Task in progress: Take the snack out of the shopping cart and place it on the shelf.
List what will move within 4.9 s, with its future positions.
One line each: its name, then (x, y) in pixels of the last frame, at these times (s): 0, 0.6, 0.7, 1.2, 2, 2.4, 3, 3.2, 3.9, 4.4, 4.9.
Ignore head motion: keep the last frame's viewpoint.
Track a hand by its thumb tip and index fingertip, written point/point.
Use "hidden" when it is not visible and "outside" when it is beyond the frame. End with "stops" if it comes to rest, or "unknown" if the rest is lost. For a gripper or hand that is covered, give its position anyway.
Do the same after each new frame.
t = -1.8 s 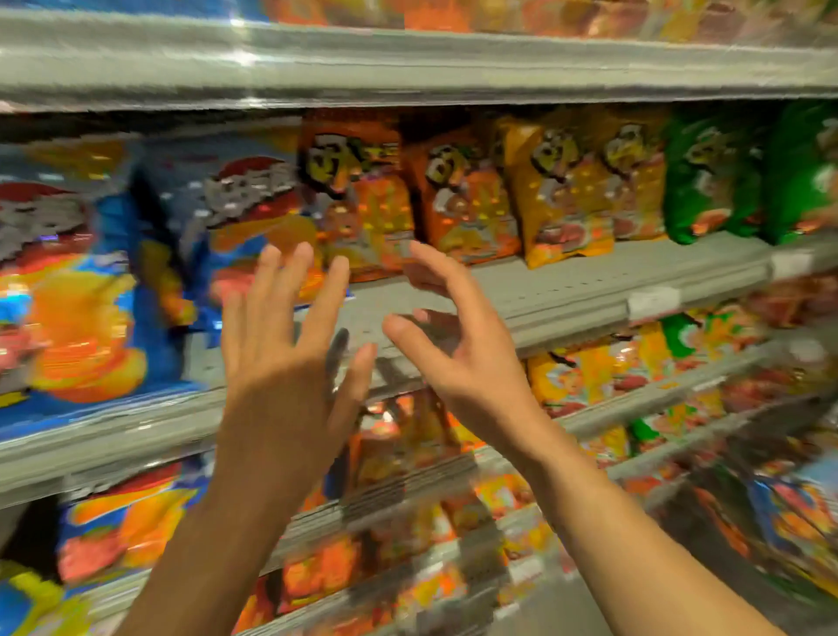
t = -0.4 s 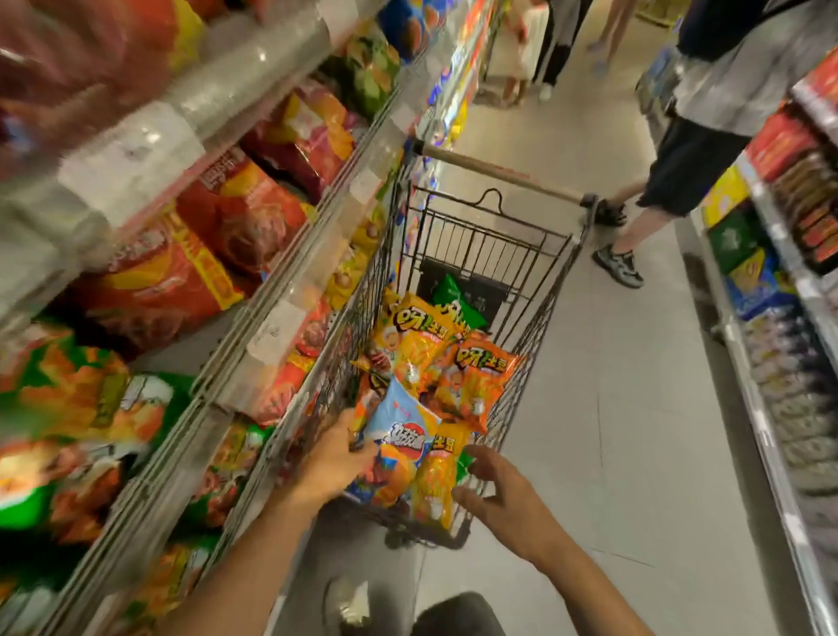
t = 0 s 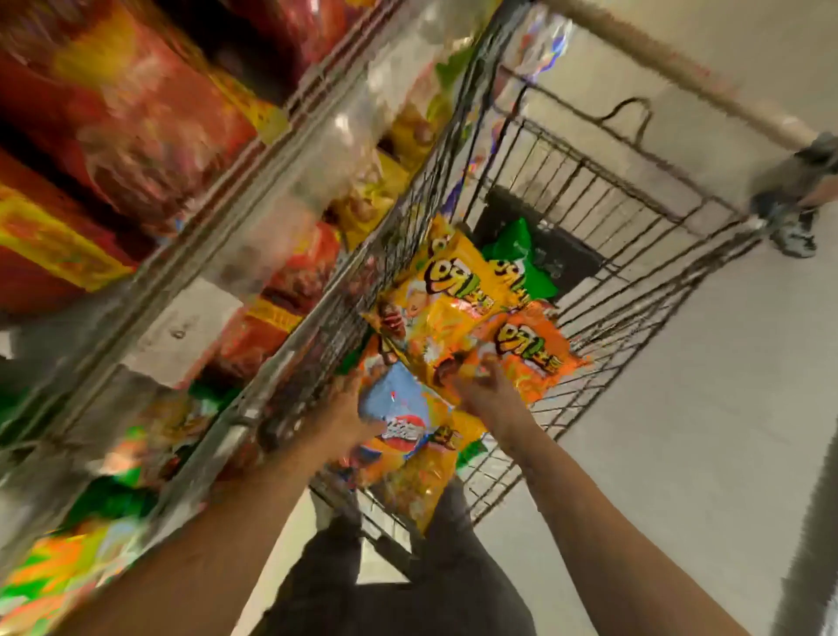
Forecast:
blue chip bag: (393, 424) (395, 419) (396, 413) (374, 411) outside hidden hidden hidden hidden hidden hidden
yellow potato snack bag: (443, 302) (444, 297) (442, 295) (549, 285) outside hidden hidden hidden hidden hidden hidden
left hand: (388, 422)/(364, 363) (389, 427)/(363, 400) (390, 422)/(366, 408) (369, 412)/(343, 431) unknown
right hand: (450, 380)/(474, 362) (435, 308)/(445, 318) (438, 309)/(451, 314) (529, 323)/(552, 302) unknown

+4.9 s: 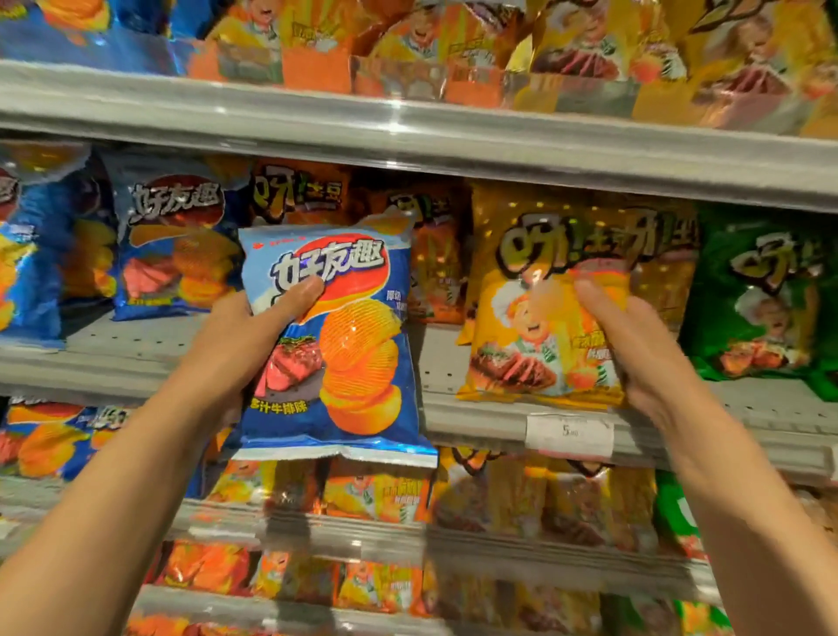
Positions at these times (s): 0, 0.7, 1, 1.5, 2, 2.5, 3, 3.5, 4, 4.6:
blue chip bag: (334, 341) (328, 352) (335, 344) (343, 344) (162, 261) (86, 246) (107, 252) (95, 248) (116, 260) (116, 260)
yellow potato snack bag: (550, 299) (474, 302) (517, 298) (493, 299) (460, 301) stops
left hand: (317, 283)/(325, 308) (316, 288)/(278, 360) (330, 287)/(300, 357) (321, 287)/(339, 287) (136, 215)/(152, 215) (95, 311)/(67, 241) (155, 387)/(151, 324) (158, 393)/(147, 335) (344, 495)/(360, 436) outside
right hand: (573, 279)/(552, 297) (480, 319)/(480, 292) (539, 313)/(550, 287) unknown

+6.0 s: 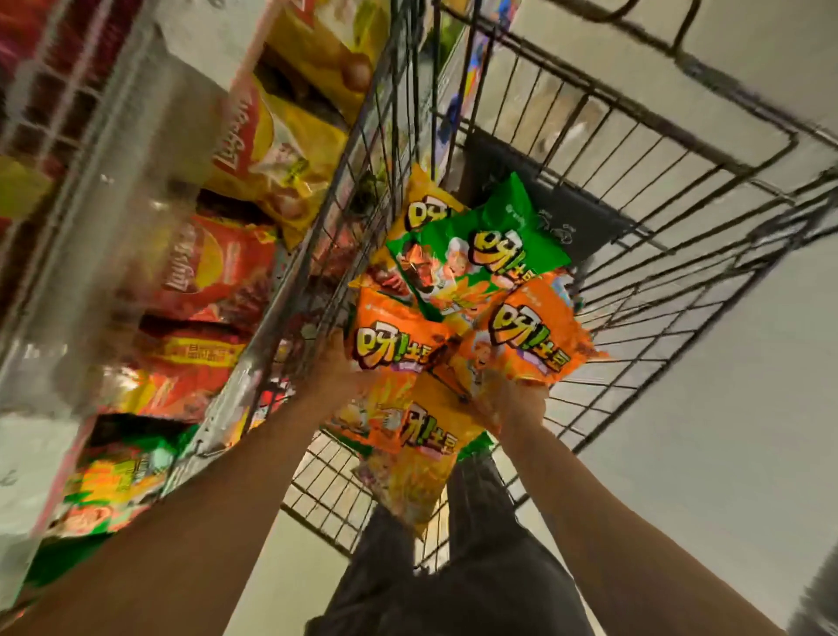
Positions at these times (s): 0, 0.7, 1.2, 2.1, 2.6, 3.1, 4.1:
orange potato snack bag: (521, 344) (516, 345) (477, 416) hidden hidden hidden hidden
orange potato snack bag: (386, 367) (377, 373) (282, 542) hidden hidden hidden hidden
left hand: (381, 377)/(348, 332) (383, 370)/(374, 358) (291, 529)/(274, 487) unknown
right hand: (488, 364)/(517, 379) (476, 361)/(505, 369) (426, 476)/(446, 437) unknown

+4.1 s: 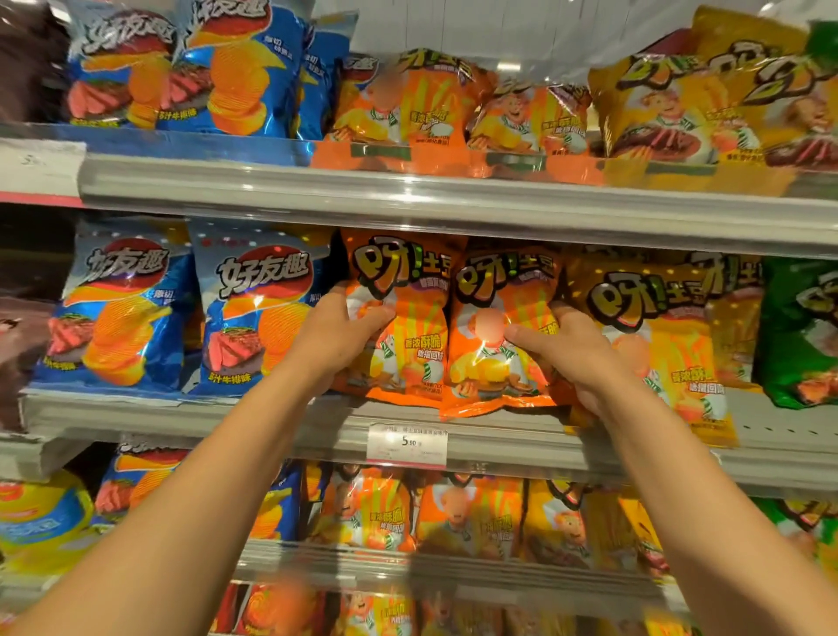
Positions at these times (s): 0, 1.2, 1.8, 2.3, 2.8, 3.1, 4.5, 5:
orange potato snack bag: (504, 330) (501, 336) (495, 338) (569, 352) stops
orange potato snack bag: (397, 319) (394, 324) (379, 323) stops
left hand: (392, 303)/(372, 298) (388, 331)/(350, 286) (447, 397)/(413, 332) (533, 454)/(520, 387) outside outside unknown
right hand: (504, 328)/(516, 314) (513, 339)/(548, 299) (470, 364)/(497, 317) (598, 419)/(638, 372) outside outside outside outside

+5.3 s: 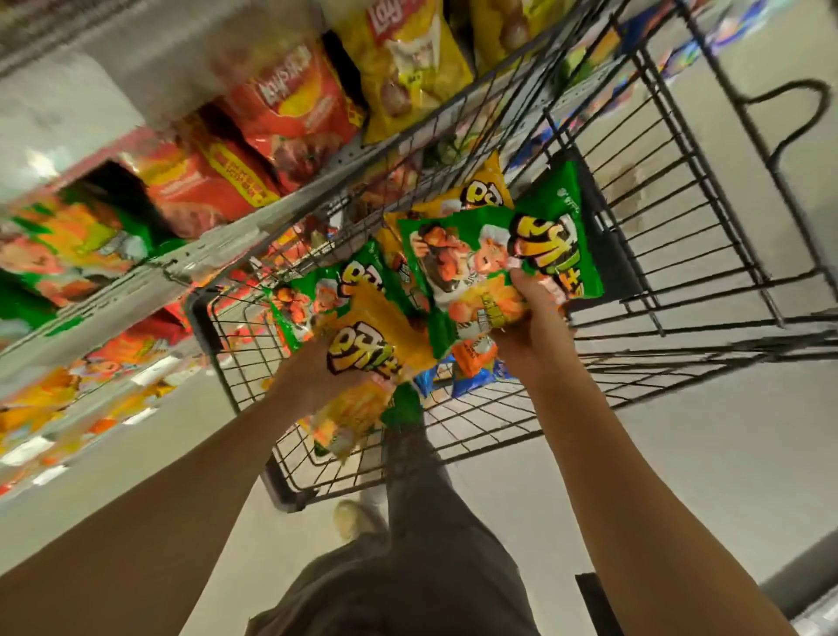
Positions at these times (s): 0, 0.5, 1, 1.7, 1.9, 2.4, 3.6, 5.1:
yellow potato snack bag: (356, 367) outside hidden hidden hidden hidden hidden hidden
green potato snack bag: (498, 262) outside hidden hidden hidden hidden hidden hidden
left hand: (372, 371)/(352, 339) (77, 594)/(40, 538) unknown
right hand: (505, 275)/(491, 274) outside/(306, 471) unknown

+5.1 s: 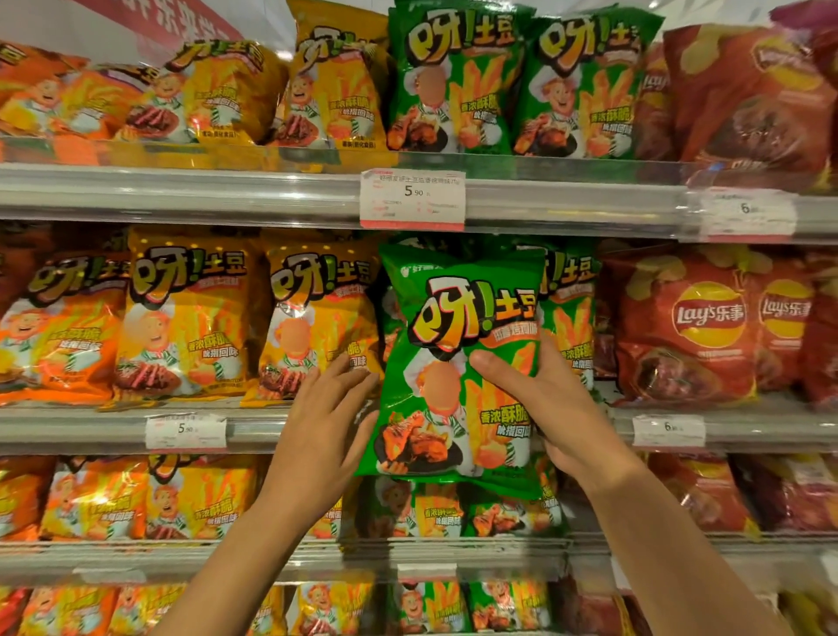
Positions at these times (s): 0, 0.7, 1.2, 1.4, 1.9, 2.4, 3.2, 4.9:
green potato snack bag: (458, 365) (438, 315) (436, 315) (431, 317) (419, 315) (422, 312) (424, 318) hidden
left hand: (374, 411)/(376, 373) (370, 410)/(354, 361) (364, 413)/(352, 369) (367, 414)/(351, 384) (393, 410)/(381, 362) (437, 408)/(423, 353) (459, 423)/(440, 364) outside
right hand: (471, 356)/(490, 314) (440, 291)/(470, 274) (434, 301)/(464, 283) (429, 306)/(458, 278) (420, 308)/(466, 277) (466, 386)/(471, 329) (398, 309)/(387, 271) unknown

